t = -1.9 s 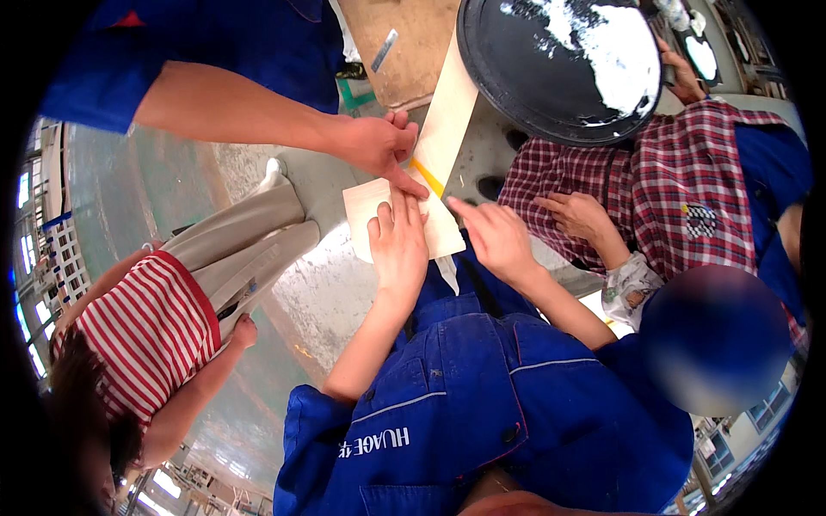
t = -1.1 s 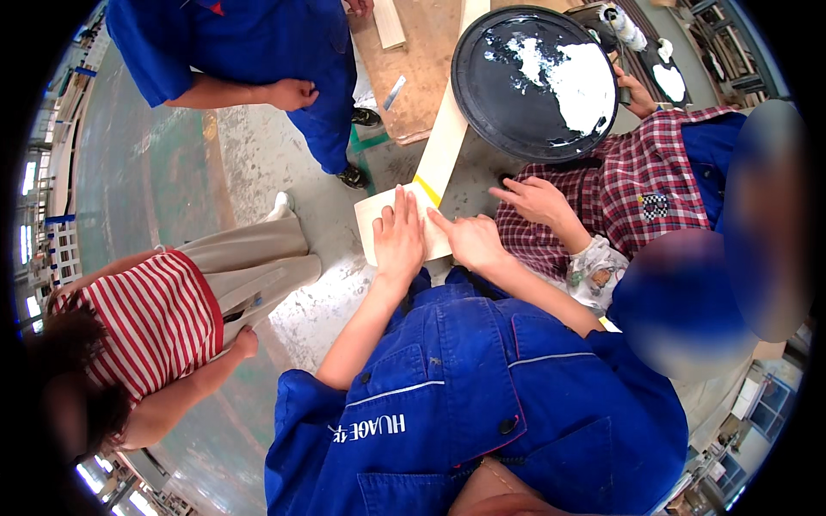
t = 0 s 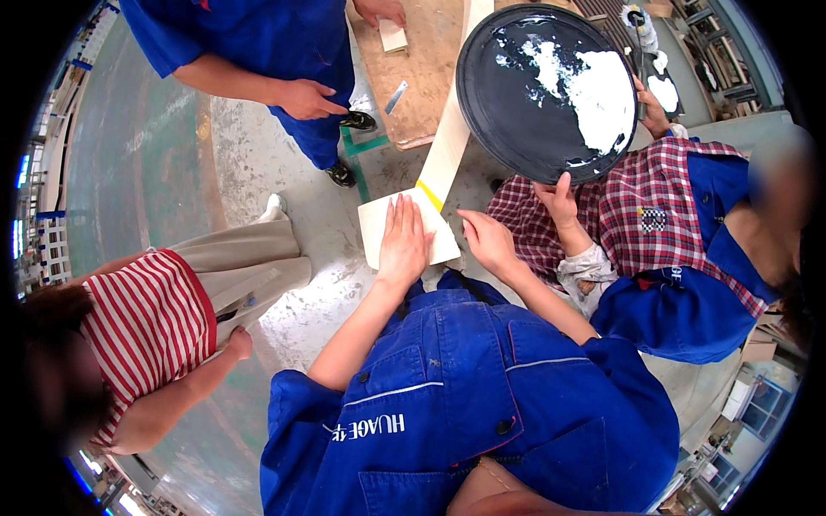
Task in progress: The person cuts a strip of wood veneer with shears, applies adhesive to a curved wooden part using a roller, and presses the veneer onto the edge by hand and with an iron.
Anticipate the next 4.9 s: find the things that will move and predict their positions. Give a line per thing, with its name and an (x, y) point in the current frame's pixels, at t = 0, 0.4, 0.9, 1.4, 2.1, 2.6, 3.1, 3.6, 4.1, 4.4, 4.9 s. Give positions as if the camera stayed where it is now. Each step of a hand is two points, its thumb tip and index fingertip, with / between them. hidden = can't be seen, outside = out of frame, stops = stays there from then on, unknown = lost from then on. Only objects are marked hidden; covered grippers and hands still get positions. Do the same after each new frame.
pale wood veneer sheet: (407, 230) (404, 232) (404, 231) (404, 230) (395, 231) (390, 234) (391, 237) (393, 239) (397, 246) (396, 251) (387, 264)
right hand: (467, 223)/(461, 211) (476, 219)/(471, 210) (488, 216)/(487, 209) (447, 211)/(436, 200) (433, 204)/(420, 190) (418, 208)/(412, 196) (417, 210)/(415, 201) (416, 217)/(410, 204) (430, 220)/(423, 209) (429, 232)/(421, 215) (424, 244)/(415, 226)

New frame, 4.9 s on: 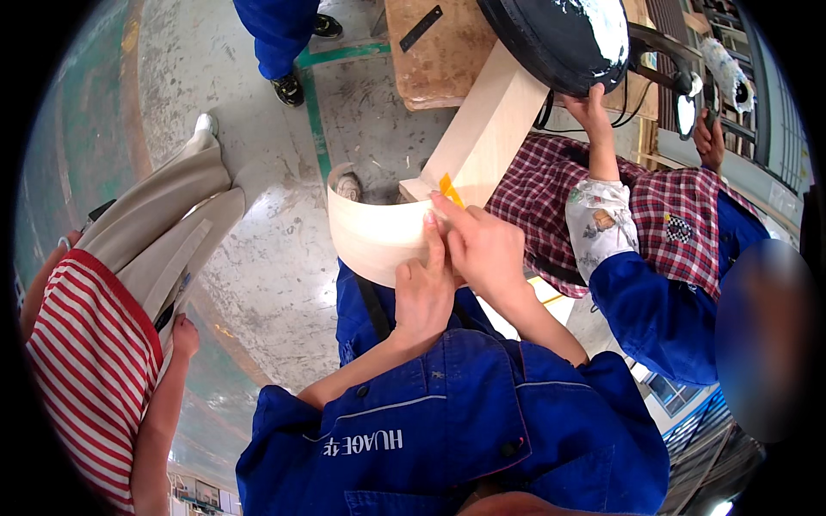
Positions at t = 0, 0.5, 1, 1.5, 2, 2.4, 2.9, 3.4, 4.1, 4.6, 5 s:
pale wood veneer sheet: (390, 243) (393, 241) (408, 230) (420, 202) (427, 182) (430, 166) (451, 160) (453, 171) (456, 216) (457, 240) (427, 259)
left hand: (440, 266)/(435, 233) (441, 262)/(439, 229) (454, 254)/(448, 221) (467, 234)/(450, 181) (451, 186)/(442, 148) (442, 168)/(434, 132) (457, 159)/(463, 131) (435, 149)/(400, 96) (436, 189)/(427, 184) (423, 245)/(411, 250) (395, 255)/(390, 253)
right hand: (450, 224)/(438, 198) (452, 222)/(441, 196) (470, 208)/(454, 184) (522, 209)/(517, 188) (514, 253)/(512, 244) (501, 279)/(498, 273) (500, 318)/(492, 308) (479, 331)/(471, 321) (500, 304)/(495, 293) (489, 286)/(499, 267) (450, 282)/(450, 271)

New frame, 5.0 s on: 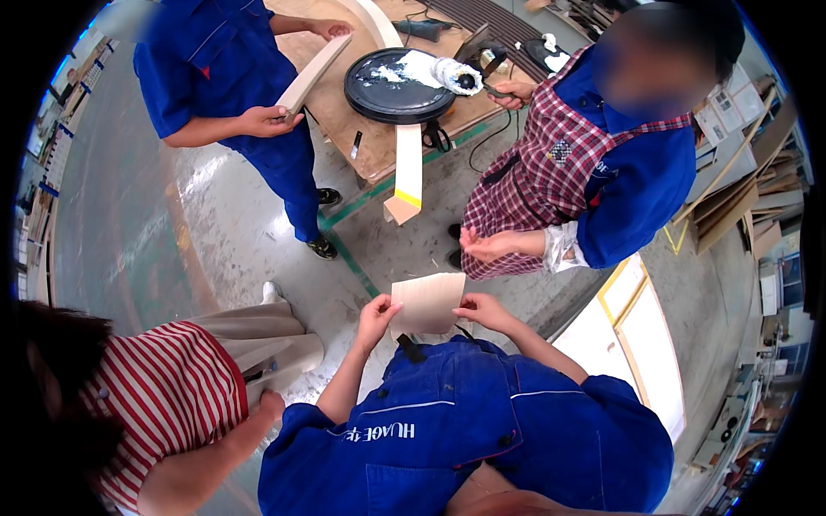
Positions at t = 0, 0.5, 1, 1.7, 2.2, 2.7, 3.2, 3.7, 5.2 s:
pale wood veneer sheet: (427, 303) (450, 333) (555, 345) (591, 326) (612, 243) (620, 160) (540, 59) (459, 68) (490, 62)
left hand: (400, 305)/(398, 307) (427, 330)/(423, 326) (456, 343)/(450, 338) (545, 367)/(540, 362) (571, 290)/(567, 286) (557, 220)/(552, 218) (528, 185)/(522, 186) (552, 197)/(547, 203) (492, 275)/(495, 280)
right hand: (453, 313)/(455, 309) (472, 340)/(472, 339) (558, 357)/(558, 356) (604, 339)/(603, 338) (629, 253)/(629, 248) (635, 172)/(633, 165) (563, 43)/(557, 43) (467, 20)/(465, 21) (517, 130)/(512, 132)

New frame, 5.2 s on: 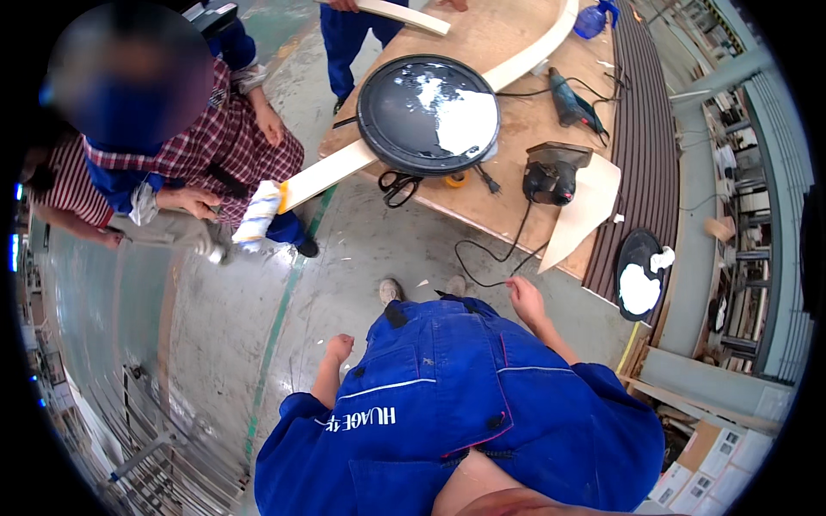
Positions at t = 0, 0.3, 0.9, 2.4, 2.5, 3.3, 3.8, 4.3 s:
left hand: (352, 338)/(351, 343) (351, 337)/(350, 340) (356, 343)/(354, 346) (360, 336)/(359, 339) (359, 337)/(358, 342) (360, 336)/(359, 340) (354, 341)/(350, 343) (351, 322)/(346, 325)
right hand: (513, 287)/(509, 283) (507, 287)/(502, 285) (502, 290)/(497, 288) (497, 310)/(498, 310) (499, 311)/(499, 311) (500, 310)/(500, 309) (495, 313)/(494, 312) (485, 317)/(484, 318)

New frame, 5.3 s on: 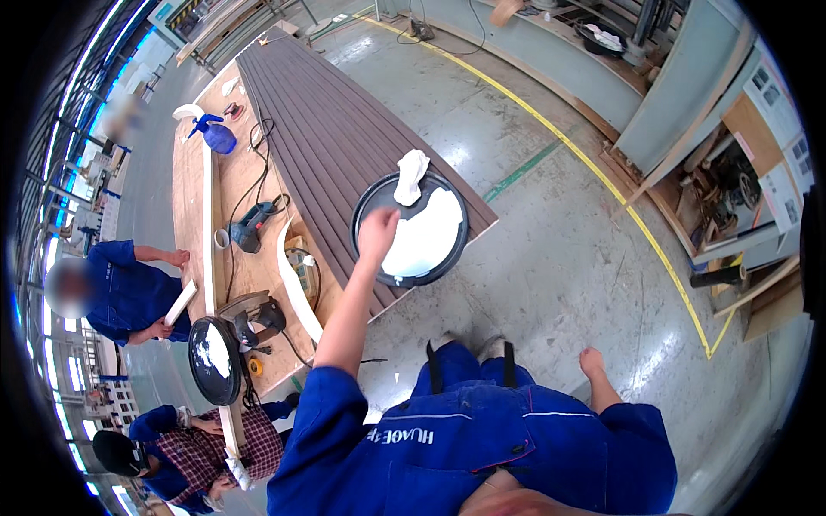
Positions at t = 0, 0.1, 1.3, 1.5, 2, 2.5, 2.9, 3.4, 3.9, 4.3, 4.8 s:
crumpled white cloth: (410, 177) (412, 175) (380, 500) outside (301, 478) (271, 464) (254, 452) (249, 449) stops
left hand: (399, 217)/(393, 219) (406, 193)/(395, 192) outside/(368, 491) outside (326, 488)/(317, 488) (289, 473)/(279, 469) (268, 464)/(256, 460) (262, 457)/(250, 451) stops
right hand: (581, 351)/(582, 355) (586, 347)/(586, 351) (373, 446)/(376, 448) (343, 476)/(346, 476) (284, 460)/(289, 461) (270, 454)/(268, 450) (248, 438)/(248, 433) (243, 437)/(244, 432) stops

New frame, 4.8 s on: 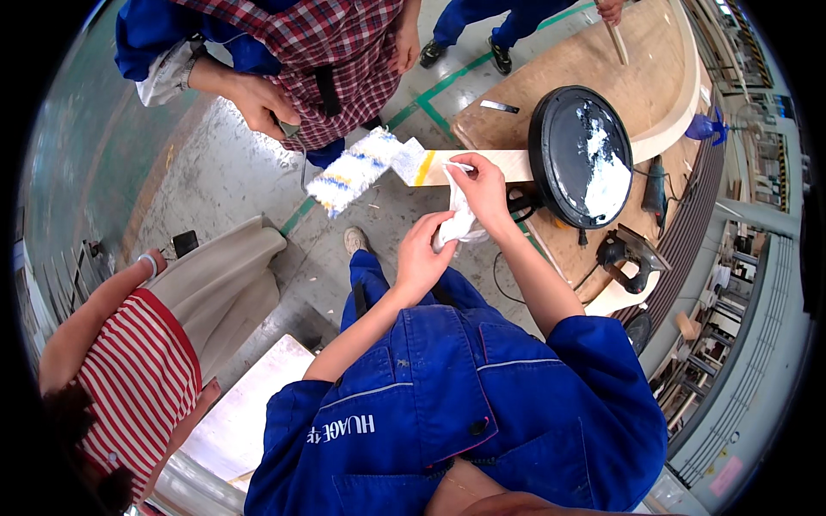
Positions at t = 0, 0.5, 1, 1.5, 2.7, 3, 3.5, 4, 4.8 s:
crumpled white cloth: (458, 213) (453, 210) (452, 209) (449, 215) (441, 244) (441, 244) (415, 265) (393, 266) (397, 251)
left hand: (454, 241)/(451, 215) (454, 235)/(447, 210) (455, 232)/(447, 206) (452, 231)/(445, 207) (447, 255)/(443, 233) (436, 268)/(436, 244) (394, 283)/(400, 264) (371, 270)/(378, 250) (376, 259)/(376, 230)
right hand: (450, 169)/(453, 164) (443, 162)/(447, 158) (442, 158)/(445, 150) (440, 162)/(443, 154) (429, 195)/(427, 188) (433, 207)/(432, 205) (444, 227)/(438, 222) (430, 273)/(423, 257) (456, 215)/(446, 221)

